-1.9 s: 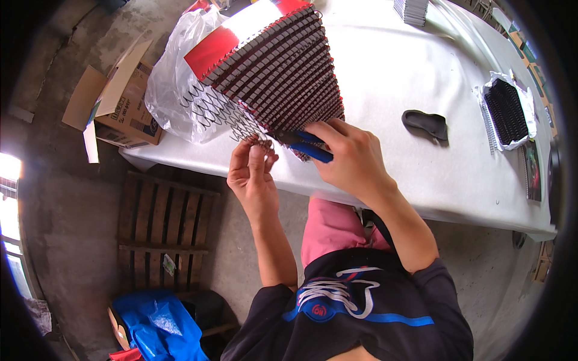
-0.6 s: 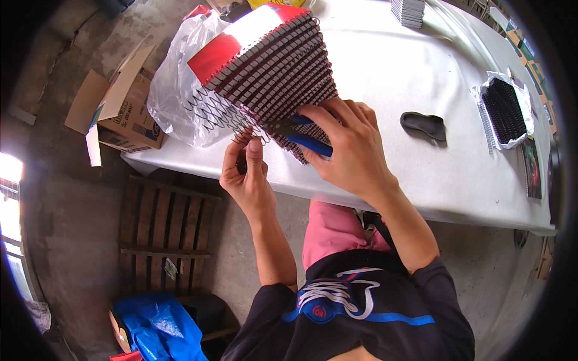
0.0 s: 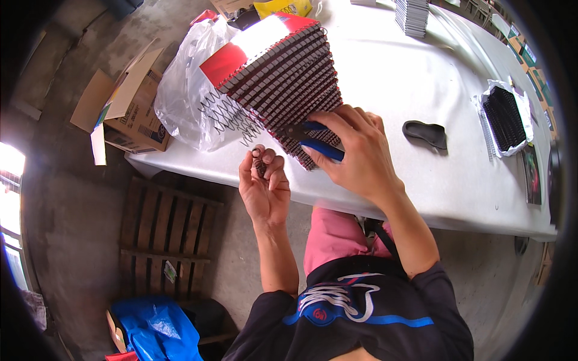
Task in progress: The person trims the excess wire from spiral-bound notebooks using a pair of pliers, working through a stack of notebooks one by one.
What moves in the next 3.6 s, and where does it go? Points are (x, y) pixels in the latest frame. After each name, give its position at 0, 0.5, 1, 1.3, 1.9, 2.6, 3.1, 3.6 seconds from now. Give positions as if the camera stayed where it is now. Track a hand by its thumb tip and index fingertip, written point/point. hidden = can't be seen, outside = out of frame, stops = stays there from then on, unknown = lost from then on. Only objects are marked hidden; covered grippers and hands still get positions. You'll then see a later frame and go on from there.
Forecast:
blue-handled pliers: (310, 137) (294, 132) (306, 126) (296, 127) (304, 121) (299, 124) (287, 119) (317, 123)
bunch of black wire offcuts: (260, 166) (240, 151) (241, 154) (241, 155) (252, 157) (235, 149) (234, 152) (277, 160)
left hand: (245, 153)/(257, 151) (243, 137)/(242, 127) (244, 139)/(244, 129) (245, 139)/(245, 130) (222, 151)/(238, 132) (243, 128)/(233, 112) (243, 130)/(240, 122) (264, 149)/(268, 138)
right hand: (318, 148)/(317, 116) (309, 148)/(304, 114) (316, 141)/(315, 109) (306, 140)/(305, 109) (309, 132)/(310, 100) (309, 137)/(305, 110) (296, 132)/(294, 100) (315, 130)/(316, 110)

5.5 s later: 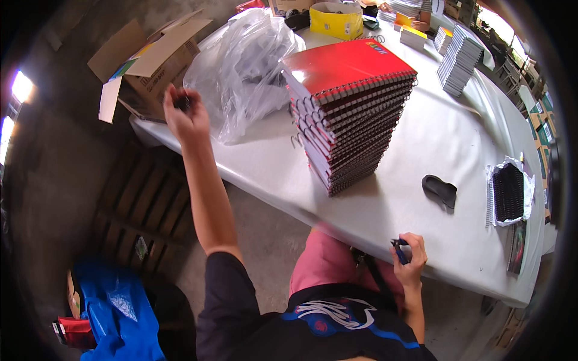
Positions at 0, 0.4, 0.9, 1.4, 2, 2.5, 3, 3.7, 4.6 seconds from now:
blue-handled pliers: (399, 250) (389, 250) (397, 218) (361, 149) (359, 153) (359, 141) (364, 144) (363, 144) (358, 135)
bunch of black wire offcuts: hidden hidden hidden hidden hidden (300, 127) (295, 142) (296, 148) (284, 133)
left hand: (167, 93)/(172, 88) (240, 80)/(244, 80) (242, 99)/(231, 63) (309, 138)/(273, 99) (309, 138)/(286, 104) (310, 135)/(301, 116) (306, 135)/(299, 114) (268, 144)/(288, 130) (307, 115)/(300, 101)
right hand: (391, 248)/(401, 235) (388, 247)/(395, 236) (391, 227)/(404, 204) (365, 169)/(380, 134) (360, 170)/(371, 139) (357, 162)/(375, 124) (363, 163)/(382, 128) (361, 161)/(372, 128) (362, 150)/(373, 121)

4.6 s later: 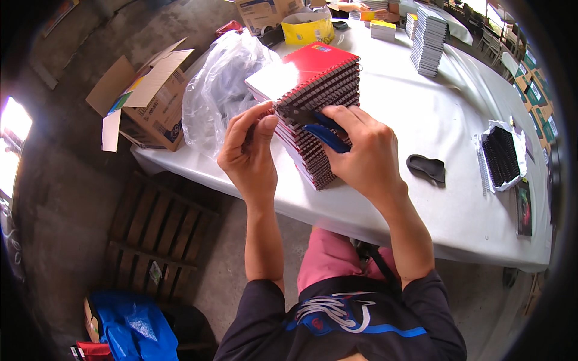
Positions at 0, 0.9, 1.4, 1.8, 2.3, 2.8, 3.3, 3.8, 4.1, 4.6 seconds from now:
blue-handled pliers: (316, 125) (418, 167) (327, 132) (316, 141) (326, 149) (312, 159) (315, 149) (315, 152) (313, 155) (321, 161)
left hand: (267, 116)/(261, 106) (186, 88)/(195, 86) (262, 103)/(285, 81) (267, 106)/(287, 86) (268, 105)/(287, 87) (267, 109)/(286, 88) (263, 106)/(282, 88) (260, 108)/(281, 88) (258, 108)/(279, 87) unknown
right hand: (324, 137)/(325, 110) (408, 175)/(415, 148) (320, 153)/(317, 116) (311, 153)/(306, 127) (319, 161)/(323, 126) (313, 166)/(311, 138) (313, 163)/(317, 129) (312, 166)/(311, 143) (310, 167)/(314, 134) (316, 172)/(319, 143)

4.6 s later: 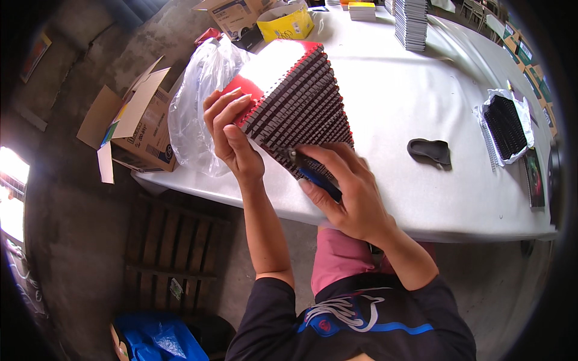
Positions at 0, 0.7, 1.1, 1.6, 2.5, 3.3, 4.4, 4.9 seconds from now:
blue-handled pliers: (311, 170) (313, 168) (305, 171) (317, 169) (309, 176) (312, 176) (309, 170) (310, 185)
right hand: (307, 183)/(306, 150) (310, 182)/(303, 158) (305, 183)/(301, 154) (313, 182)/(312, 149) (307, 189)/(307, 159) (307, 190)/(304, 162) (310, 182)/(302, 157) (308, 185)/(300, 181)

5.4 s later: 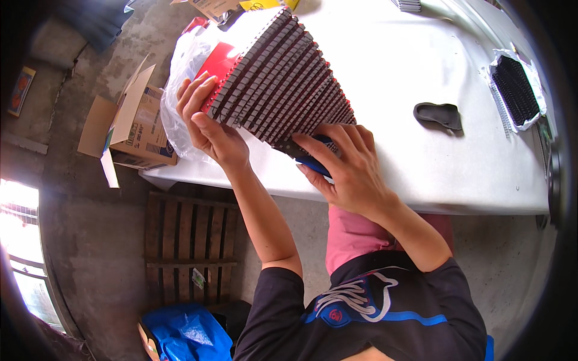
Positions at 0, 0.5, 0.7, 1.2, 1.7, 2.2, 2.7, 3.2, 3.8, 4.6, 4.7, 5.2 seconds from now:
blue-handled pliers: (307, 154) (308, 151) (306, 150) (308, 154) (306, 157) (316, 160) (312, 165) (319, 167) stops
left hand: (188, 122)/(212, 78) (189, 123)/(210, 79) (187, 121)/(209, 79) (189, 124)/(209, 82) (188, 122)/(209, 80) (188, 123)/(209, 81) (184, 123)/(205, 82) (183, 122)/(205, 82) (178, 124)/(200, 82) stops
right hand: (307, 168)/(300, 138) (309, 163)/(300, 136) (306, 164)/(297, 138) (309, 164)/(305, 143) (306, 173)/(302, 149) (310, 172)/(308, 146) (307, 179)/(307, 158) (315, 179)/(317, 152) (318, 180)/(322, 154) (314, 175)/(311, 155) (314, 174)/(311, 154) (315, 172)/(311, 169)

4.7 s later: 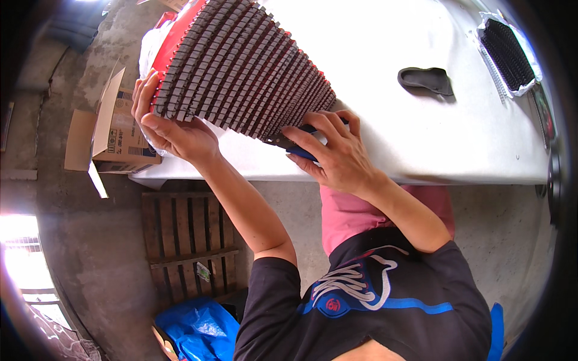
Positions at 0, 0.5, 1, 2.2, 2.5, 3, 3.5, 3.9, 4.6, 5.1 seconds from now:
blue-handled pliers: (298, 143) (300, 147) (300, 145) (299, 147) (304, 155) (302, 156) (310, 146) (305, 148) (304, 141) (312, 150)
right hand: (292, 155)/(286, 135) (293, 154)/(289, 151) (299, 159)/(291, 135) (297, 162)/(292, 142) (296, 157)/(294, 157) (293, 164)/(293, 150) (309, 156)/(307, 134) (298, 158)/(297, 148) (307, 154)/(297, 140) (305, 158)/(304, 146)

